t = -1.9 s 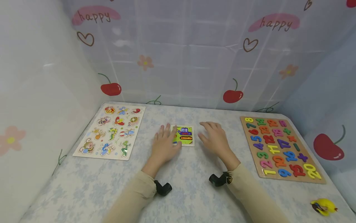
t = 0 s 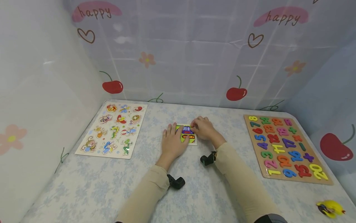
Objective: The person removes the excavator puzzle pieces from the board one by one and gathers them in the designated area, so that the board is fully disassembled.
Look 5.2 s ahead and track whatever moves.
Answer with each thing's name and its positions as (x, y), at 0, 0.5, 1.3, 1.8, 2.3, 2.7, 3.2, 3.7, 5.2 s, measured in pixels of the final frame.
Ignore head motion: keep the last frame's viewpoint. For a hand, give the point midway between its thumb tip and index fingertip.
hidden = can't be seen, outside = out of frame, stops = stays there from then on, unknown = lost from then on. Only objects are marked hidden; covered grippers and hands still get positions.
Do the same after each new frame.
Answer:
green corner puzzle piece with red track: (192, 140) (192, 140) (192, 140) (192, 140) (191, 139) (192, 137) (193, 136) (200, 138) (231, 147)
right hand: (193, 128) (194, 129) (194, 128) (193, 133) (193, 138) (192, 138) (193, 137) (201, 137) (232, 145)

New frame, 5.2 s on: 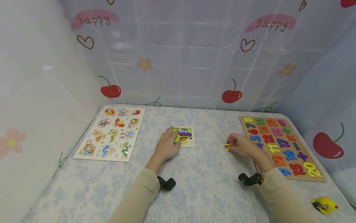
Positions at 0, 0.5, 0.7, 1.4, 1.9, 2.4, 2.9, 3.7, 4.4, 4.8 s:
green edge puzzle piece with track tip: (183, 142) (183, 142) (183, 142) (183, 142) (183, 142) (183, 142) (182, 142) (187, 141) (209, 143) (211, 143)
right hand: (229, 146) (228, 146) (228, 146) (221, 143) (199, 140) (186, 139) (185, 141) (192, 140) (214, 142) (215, 142)

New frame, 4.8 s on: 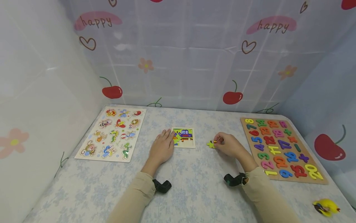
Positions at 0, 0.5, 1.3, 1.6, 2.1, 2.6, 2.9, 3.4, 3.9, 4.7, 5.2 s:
green corner puzzle piece with blue patch: (176, 142) (176, 142) (176, 142) (176, 142) (176, 142) (176, 142) (175, 141) (175, 141) (175, 140) (192, 138) (201, 143)
right hand: (216, 143) (216, 144) (208, 140) (199, 140) (187, 138) (177, 141) (175, 142) (175, 140) (176, 141) (194, 136) (203, 142)

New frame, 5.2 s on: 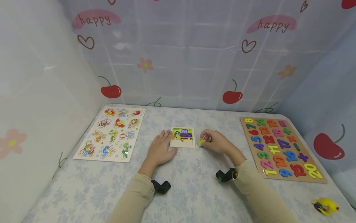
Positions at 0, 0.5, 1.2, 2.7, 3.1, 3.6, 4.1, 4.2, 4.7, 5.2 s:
green corner puzzle piece with purple cab: (190, 131) (190, 131) (190, 131) (190, 132) (190, 132) (191, 130) (201, 126) (206, 125) (225, 125) (227, 126)
right hand: (203, 142) (202, 142) (192, 137) (190, 134) (190, 134) (190, 132) (202, 126) (207, 125) (226, 124) (228, 126)

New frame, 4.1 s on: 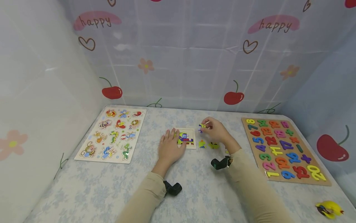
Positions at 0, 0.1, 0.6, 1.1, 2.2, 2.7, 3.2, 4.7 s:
green corner puzzle piece with purple cab: (202, 128) (207, 126) (227, 126) stops
purple and red puzzle piece: (190, 141) (190, 141) (190, 141) (190, 141) (190, 141) (190, 141) (190, 141) (204, 137)
right hand: (203, 127) (208, 126) (228, 125) (229, 127) (225, 125) (208, 130) (193, 139) (207, 136)

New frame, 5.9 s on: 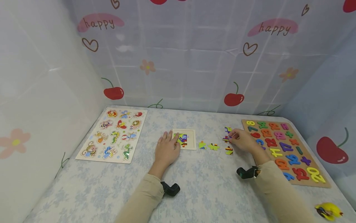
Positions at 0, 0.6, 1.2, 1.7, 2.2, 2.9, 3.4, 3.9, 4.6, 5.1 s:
green puzzle piece with blue window: (184, 136) (184, 136) (184, 136) (184, 136) (184, 136) (183, 136) (183, 136) (182, 136) (195, 129) (211, 127)
right hand: (230, 138) (231, 139) (217, 135) (193, 134) (186, 136) (187, 136) (186, 135) (186, 135) (198, 128) (214, 126)

